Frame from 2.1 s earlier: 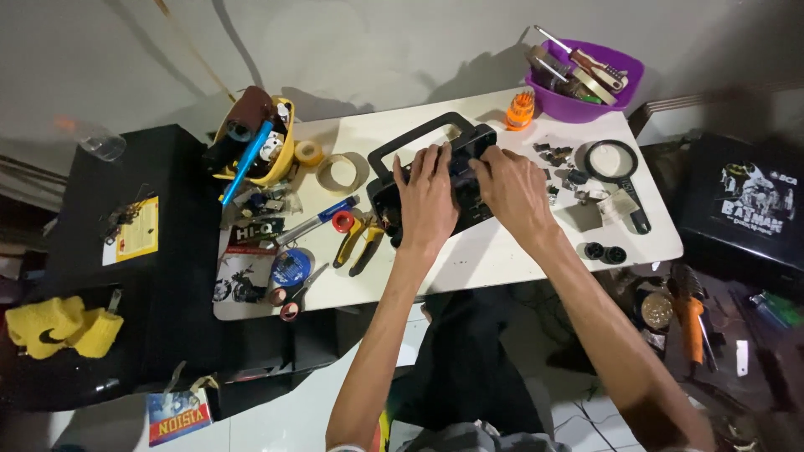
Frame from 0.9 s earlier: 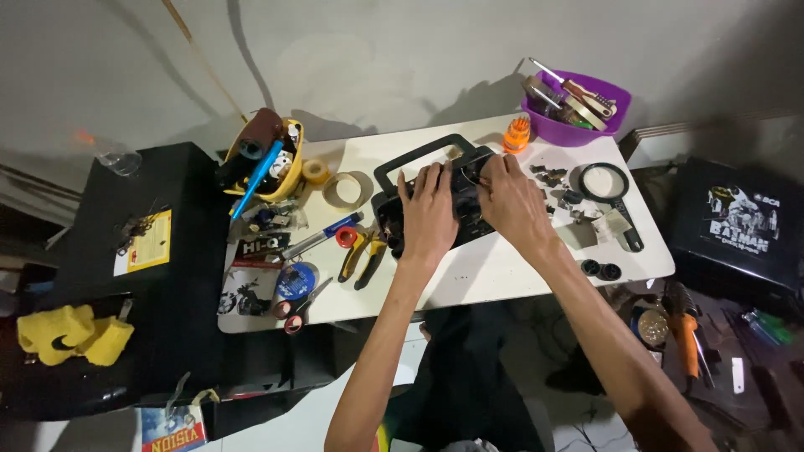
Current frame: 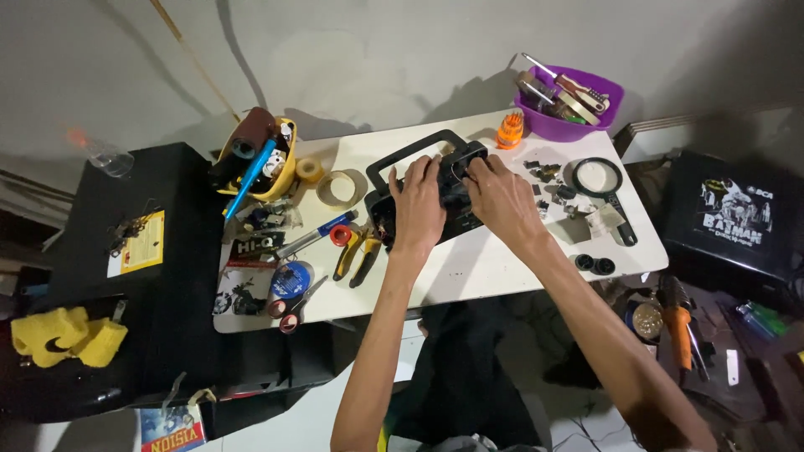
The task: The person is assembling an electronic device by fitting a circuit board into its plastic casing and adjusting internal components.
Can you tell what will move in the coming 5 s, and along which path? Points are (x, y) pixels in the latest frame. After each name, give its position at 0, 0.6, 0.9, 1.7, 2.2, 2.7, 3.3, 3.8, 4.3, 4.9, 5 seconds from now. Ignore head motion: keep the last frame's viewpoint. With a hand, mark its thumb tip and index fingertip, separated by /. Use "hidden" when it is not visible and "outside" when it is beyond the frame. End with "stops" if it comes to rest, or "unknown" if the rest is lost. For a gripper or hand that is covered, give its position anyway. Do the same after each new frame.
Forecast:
black portable radio with handle: (430, 196) (431, 192) (430, 197) (430, 197) (442, 198) (442, 196) (445, 194) (449, 217) (450, 216) (446, 205) (446, 205)
left hand: (438, 207)/(437, 158) (433, 200)/(436, 158) (437, 202)/(437, 158) (432, 201)/(441, 158) (429, 200)/(441, 163) (427, 199)/(441, 162) (430, 198)/(445, 162) (435, 216)/(456, 180) (437, 201)/(446, 182) (411, 197)/(417, 186) (409, 201)/(413, 185)
right hand: (470, 182)/(474, 177) (470, 177)/(476, 178) (471, 180)/(475, 176) (477, 179)/(480, 178) (530, 255)/(526, 248) (539, 271)/(526, 267) (511, 225)/(521, 197) (516, 250)/(525, 229) (513, 245)/(523, 223) (505, 224)/(506, 195) (502, 221)/(503, 193)

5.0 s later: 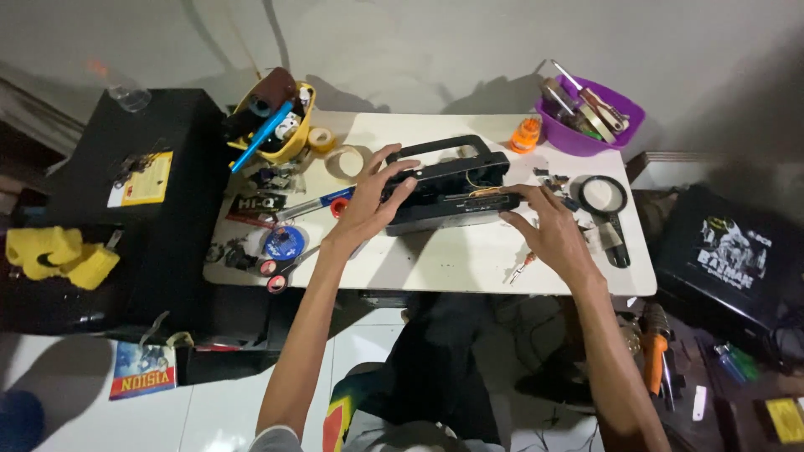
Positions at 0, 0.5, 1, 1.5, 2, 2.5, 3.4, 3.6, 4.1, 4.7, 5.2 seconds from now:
black portable radio with handle: (450, 192) (442, 193) (443, 191) (443, 194) (442, 193) (445, 199) (446, 210) (446, 208) (446, 204) stops
left hand: (414, 181)/(421, 167) (417, 223)/(372, 166) (408, 207)/(377, 166) (405, 198)/(383, 168) (415, 203)/(380, 170) (424, 226)/(381, 182) (431, 235)/(367, 190) (427, 237)/(368, 195) (422, 236)/(400, 213) (421, 235)/(395, 224) (421, 235)/(395, 227)
right hand: (502, 218)/(507, 190) (500, 217)/(509, 179) (493, 215)/(508, 180) (491, 218)/(510, 157) (486, 215)/(503, 148) (482, 229)/(505, 165) (507, 206)/(508, 181) (506, 199)/(506, 176) (502, 186)/(504, 168) (497, 219)/(491, 207) (489, 203)/(484, 201)

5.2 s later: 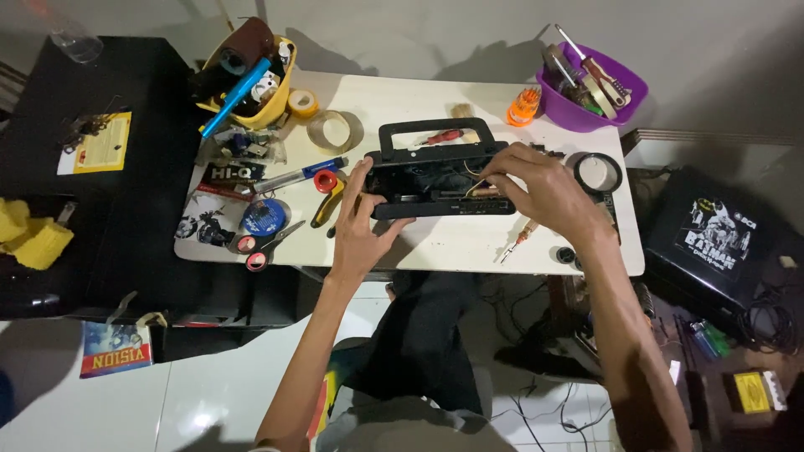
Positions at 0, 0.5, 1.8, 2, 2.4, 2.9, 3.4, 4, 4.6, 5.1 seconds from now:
black portable radio with handle: (440, 178) (441, 180) (441, 191) (440, 192) (441, 195) (439, 218) (441, 224) (440, 230) stops
left hand: (415, 213)/(387, 205) (414, 215)/(387, 206) (424, 221)/(351, 171) (422, 223)/(350, 176) (422, 229)/(357, 182) (415, 248)/(362, 197) (406, 262)/(366, 212) (402, 268)/(378, 227) (413, 283)/(374, 221) (399, 262)/(374, 220)
right hand: (489, 181)/(484, 179) (486, 188)/(478, 185) (504, 180)/(506, 155) (506, 175)/(508, 158) (496, 149)/(516, 152) (497, 183)/(509, 170) (482, 233)/(491, 203) (473, 258)/(488, 227) (469, 270)/(490, 235) (467, 278)/(489, 243)

